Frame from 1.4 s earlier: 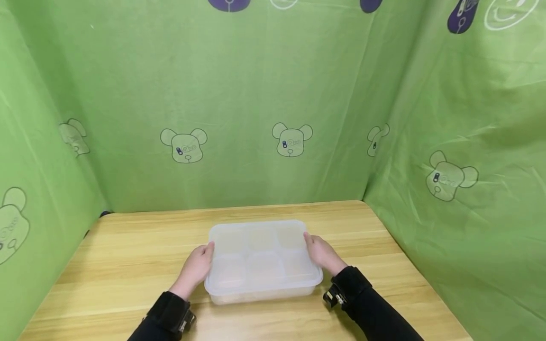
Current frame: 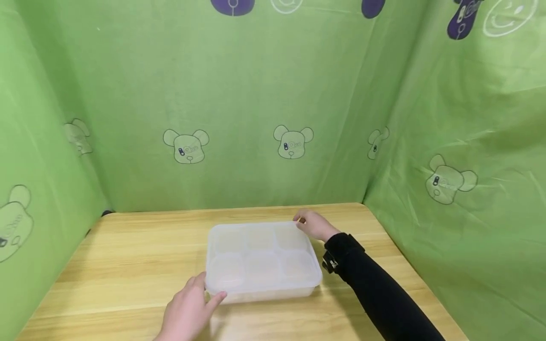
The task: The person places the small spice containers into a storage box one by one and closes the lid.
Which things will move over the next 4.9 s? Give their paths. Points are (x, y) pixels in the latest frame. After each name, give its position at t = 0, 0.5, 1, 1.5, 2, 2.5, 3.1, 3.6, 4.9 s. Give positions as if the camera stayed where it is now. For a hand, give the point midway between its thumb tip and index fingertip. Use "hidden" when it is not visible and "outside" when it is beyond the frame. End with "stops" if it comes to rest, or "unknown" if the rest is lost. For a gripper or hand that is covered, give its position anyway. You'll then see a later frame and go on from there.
left hand: (229, 279) (230, 280) (228, 274) (222, 264) (224, 252) (229, 241) (232, 232) (237, 226) (240, 223)
right hand: (309, 221) (310, 223) (314, 226) (320, 233) (325, 243) (326, 254) (322, 268) (318, 278) (313, 285)

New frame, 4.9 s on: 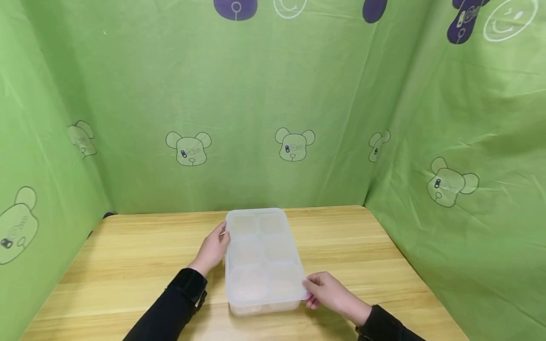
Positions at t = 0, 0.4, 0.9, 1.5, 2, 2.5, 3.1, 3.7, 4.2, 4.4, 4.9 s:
left hand: (241, 225) (240, 229) (241, 244) (241, 242) (243, 241) (244, 242) (243, 241) (244, 241) (242, 240) (242, 242) (242, 253)
right hand: (314, 287) (314, 277) (307, 250) (303, 237) (303, 237) (302, 241) stops

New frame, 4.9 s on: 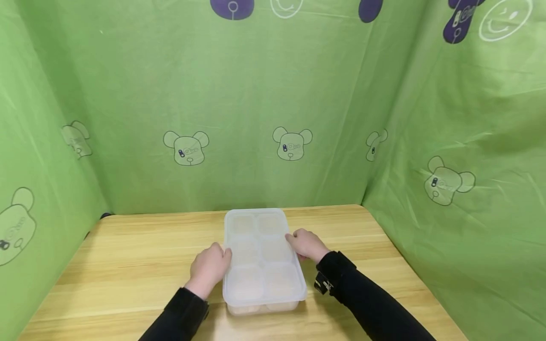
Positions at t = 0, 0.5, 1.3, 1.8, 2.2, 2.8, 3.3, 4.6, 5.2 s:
left hand: (240, 252) (240, 269) (244, 308) (246, 307) (247, 304) (240, 299) (228, 283) (221, 235) (223, 229)
right hand: (303, 240) (303, 228) (296, 209) (293, 210) (296, 211) (306, 214) (318, 222) (330, 248) (330, 260)

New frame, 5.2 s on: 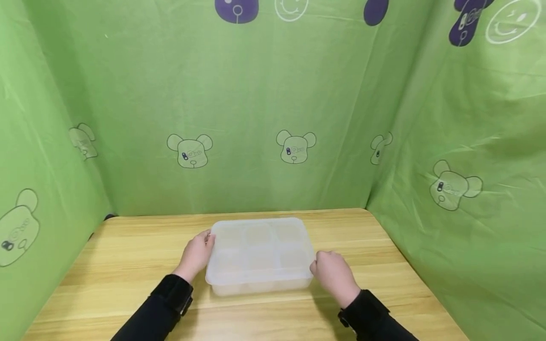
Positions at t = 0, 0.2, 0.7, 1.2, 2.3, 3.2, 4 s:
left hand: (225, 231) (226, 232) (225, 236) (223, 256) stops

